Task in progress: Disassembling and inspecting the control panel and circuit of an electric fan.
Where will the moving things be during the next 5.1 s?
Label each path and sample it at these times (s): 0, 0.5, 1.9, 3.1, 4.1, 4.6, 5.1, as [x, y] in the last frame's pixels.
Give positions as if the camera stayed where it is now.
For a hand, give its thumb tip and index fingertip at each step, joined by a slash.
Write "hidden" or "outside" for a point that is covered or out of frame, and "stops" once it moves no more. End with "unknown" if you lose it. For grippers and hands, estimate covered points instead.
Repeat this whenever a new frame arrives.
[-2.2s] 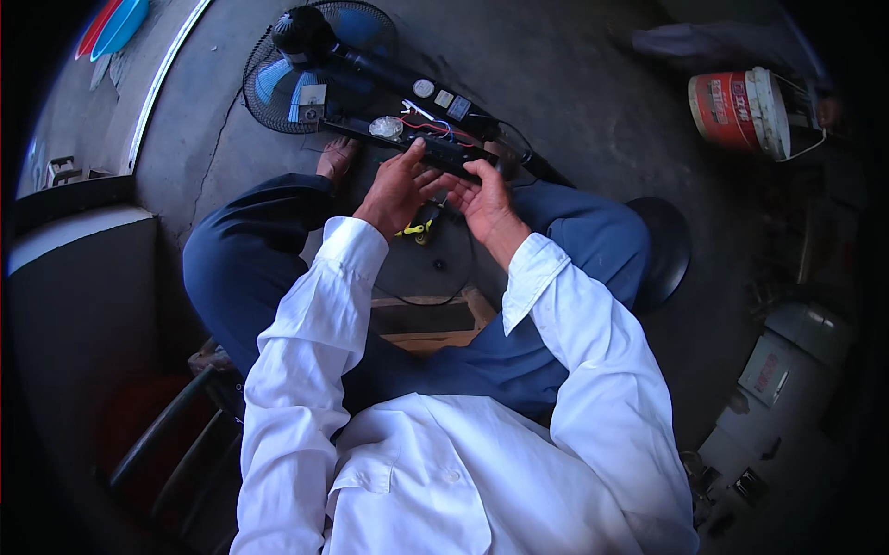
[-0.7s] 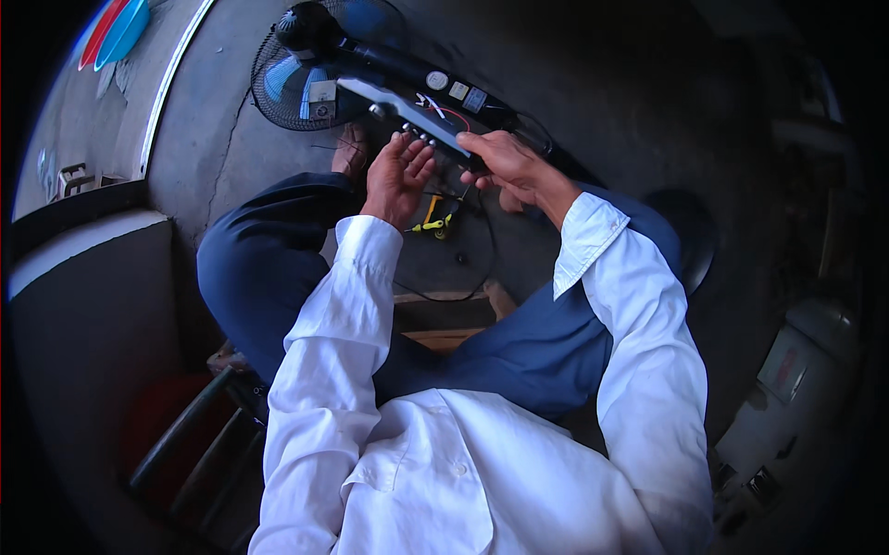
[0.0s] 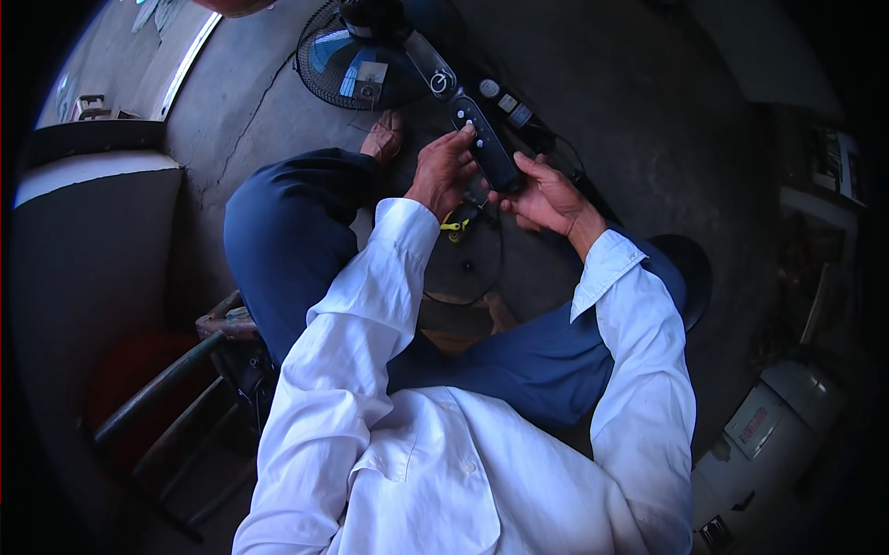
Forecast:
left hand: [472, 126]/[476, 130] [461, 124]/[474, 130] [454, 116]/[467, 127] [482, 139]/[478, 121] [455, 117]/[472, 121] [457, 119]/[472, 124] [461, 124]/[475, 123]
right hand: [520, 151]/[490, 157] [517, 153]/[489, 159] [508, 158]/[485, 173] [513, 155]/[488, 164] [504, 157]/[483, 171] stops

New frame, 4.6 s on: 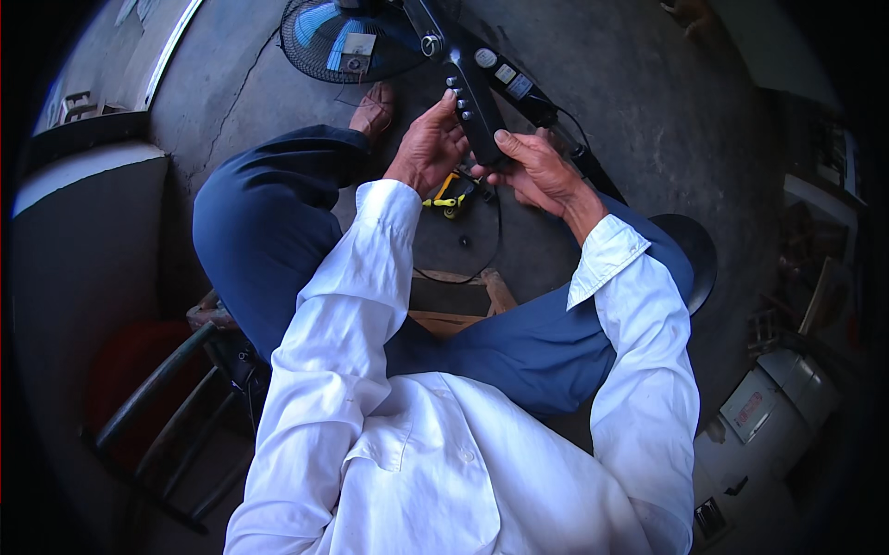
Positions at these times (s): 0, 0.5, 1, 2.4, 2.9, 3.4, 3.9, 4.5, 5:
black fan control panel: [460, 67] [462, 68] [464, 66] [446, 76] [450, 100] [453, 104] stops
left hand: [450, 91]/[466, 96] [454, 96]/[470, 95] [461, 104]/[472, 95] [435, 92]/[461, 97] [436, 97]/[452, 102] [458, 106]/[465, 110] [469, 122]/[465, 120] stops
right hand: [500, 131]/[478, 146] [497, 132]/[476, 145] [502, 128]/[478, 139] [479, 142]/[476, 150] [488, 161]/[515, 132] [498, 173]/[521, 137] [505, 177]/[524, 138] [507, 175]/[522, 134] [507, 173]/[525, 130]

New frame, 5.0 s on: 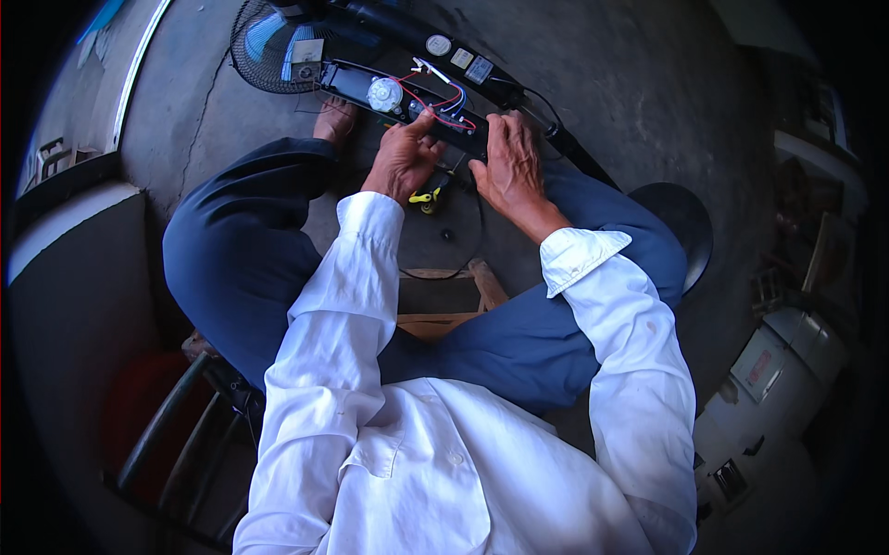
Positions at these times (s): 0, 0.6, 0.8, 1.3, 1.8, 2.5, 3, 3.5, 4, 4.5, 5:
black fan control panel: [408, 104] [414, 111] [413, 112] [413, 113] [412, 112] [414, 112] [415, 117] [417, 115] [414, 128] [420, 123] [411, 120]
left hand: [429, 110]/[429, 107] [421, 104]/[435, 101] [414, 104]/[434, 101] [419, 108]/[438, 101] [420, 109]/[439, 99] [421, 117]/[440, 103] [422, 124]/[443, 107] [425, 120]/[445, 110] [427, 128]/[435, 127] [429, 125]/[436, 126] [422, 122]/[429, 121]
right hand: [479, 162]/[492, 116] [487, 157]/[495, 127] [489, 157]/[495, 128] [499, 147]/[497, 125] [501, 144]/[500, 124] [499, 152]/[497, 118] [499, 149]/[497, 125] [500, 159]/[498, 129] [488, 166]/[489, 128] [484, 156]/[484, 125] [474, 154]/[475, 124]

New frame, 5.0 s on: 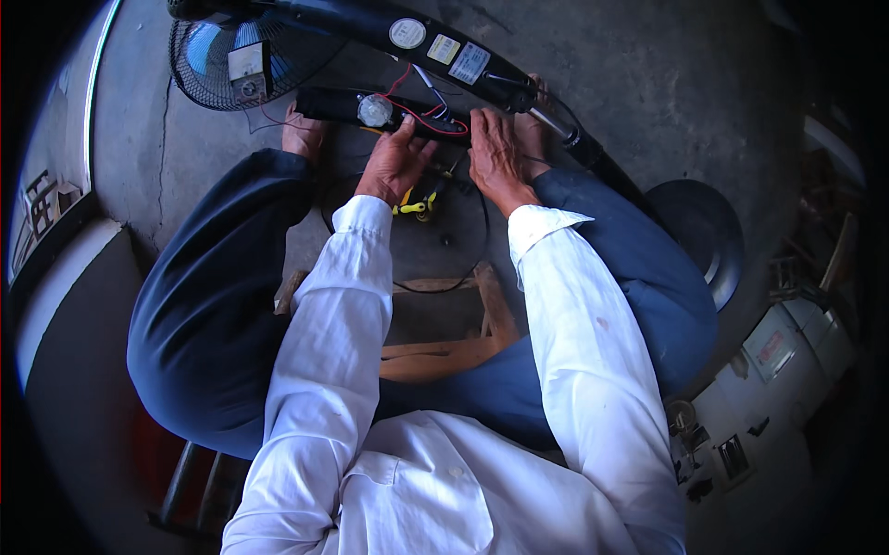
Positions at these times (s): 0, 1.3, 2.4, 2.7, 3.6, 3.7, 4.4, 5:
black fan control panel: [394, 115] [389, 110] [392, 94] stops
left hand: [409, 116]/[419, 111] [403, 126]/[393, 127] [341, 196]/[339, 192] [330, 155]/[324, 154] [338, 170]/[336, 168] [348, 175]/[343, 172] [354, 185]/[346, 182] [347, 195]/[342, 192]
right hand: [475, 149]/[475, 113] [472, 137]/[471, 102] [469, 178]/[470, 178] [447, 174]/[447, 178] [406, 188]/[403, 167] [414, 192]/[414, 174] [444, 245]/[441, 237] [415, 197]/[413, 191]

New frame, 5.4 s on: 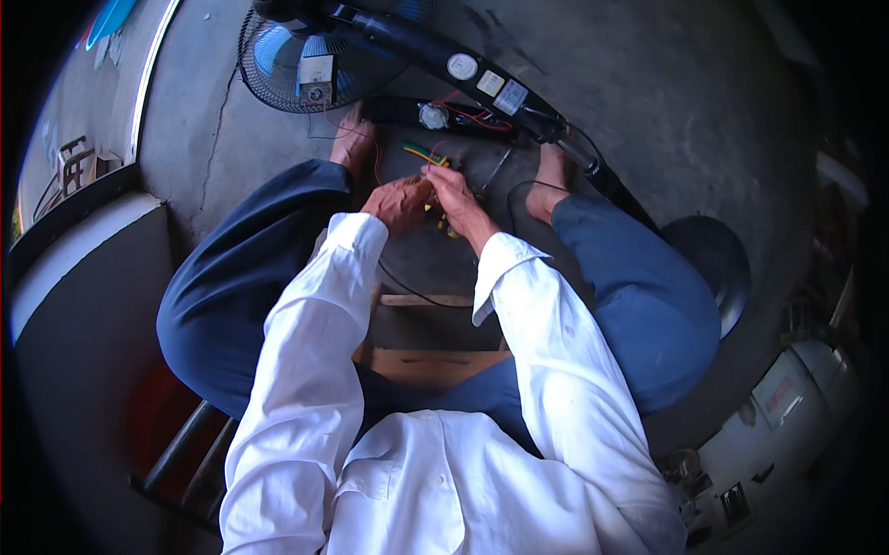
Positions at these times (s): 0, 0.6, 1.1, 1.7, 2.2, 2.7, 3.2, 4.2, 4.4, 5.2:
small analog multimeter: [317, 80] [317, 80] [317, 80] [320, 109] [303, 132] [303, 132] [303, 132] [304, 133] [297, 139] [255, 235]
red test lead: [433, 166] [495, 154] [503, 162] [520, 149] [503, 129] [516, 126] [517, 123] [482, 136] [482, 136] hidden
left hand: [421, 202]/[427, 191] [448, 150]/[433, 158] [448, 141]/[430, 155] [457, 151]/[441, 157] [437, 151]/[431, 154] [464, 152]/[462, 151] [457, 138]/[446, 140] [329, 142]/[313, 118] [323, 148]/[311, 128] [331, 154]/[357, 100]
right hand: [426, 170]/[419, 169] [490, 151]/[484, 151] [505, 152]/[501, 149] [521, 136]/[522, 140] [510, 128]/[507, 126] [511, 115]/[521, 111] [525, 125]/[526, 123] [457, 151]/[454, 136] [439, 160]/[433, 145] [370, 159]/[405, 69]

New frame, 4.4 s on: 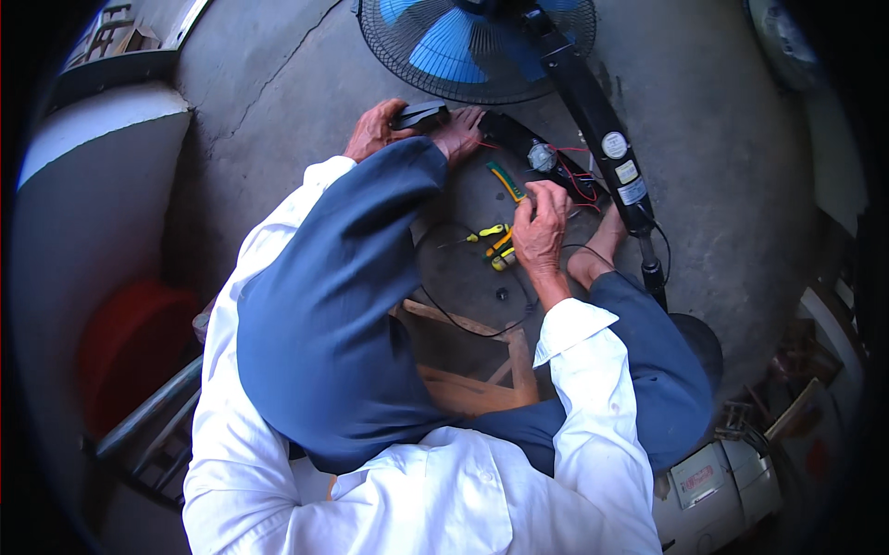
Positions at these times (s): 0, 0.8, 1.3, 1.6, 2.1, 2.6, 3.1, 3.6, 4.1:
small analog multimeter: [420, 118] [711, 380] [698, 425] [722, 493] [731, 520] [707, 483] [710, 460] [710, 446] [665, 386]
black multimeter back cover: hidden [641, 227] [647, 251] [684, 240] [724, 266] [683, 249] [673, 215] [684, 254] [659, 234]
left hand: [417, 132]/[409, 104] [577, 216]/[653, 207] [629, 294]/[619, 162] [644, 313]/[648, 155] [641, 350]/[654, 158] [637, 325]/[640, 171] [636, 302]/[629, 167] [636, 305]/[615, 184] [634, 283]/[600, 184]
right hand: [532, 202]/[534, 186] [623, 254]/[647, 171] [614, 296]/[642, 205] [685, 304]/[674, 204] [742, 307]/[705, 232] [695, 304]/[674, 221] [705, 261]/[674, 216] [709, 301]/[691, 242] [707, 263]/[669, 216]

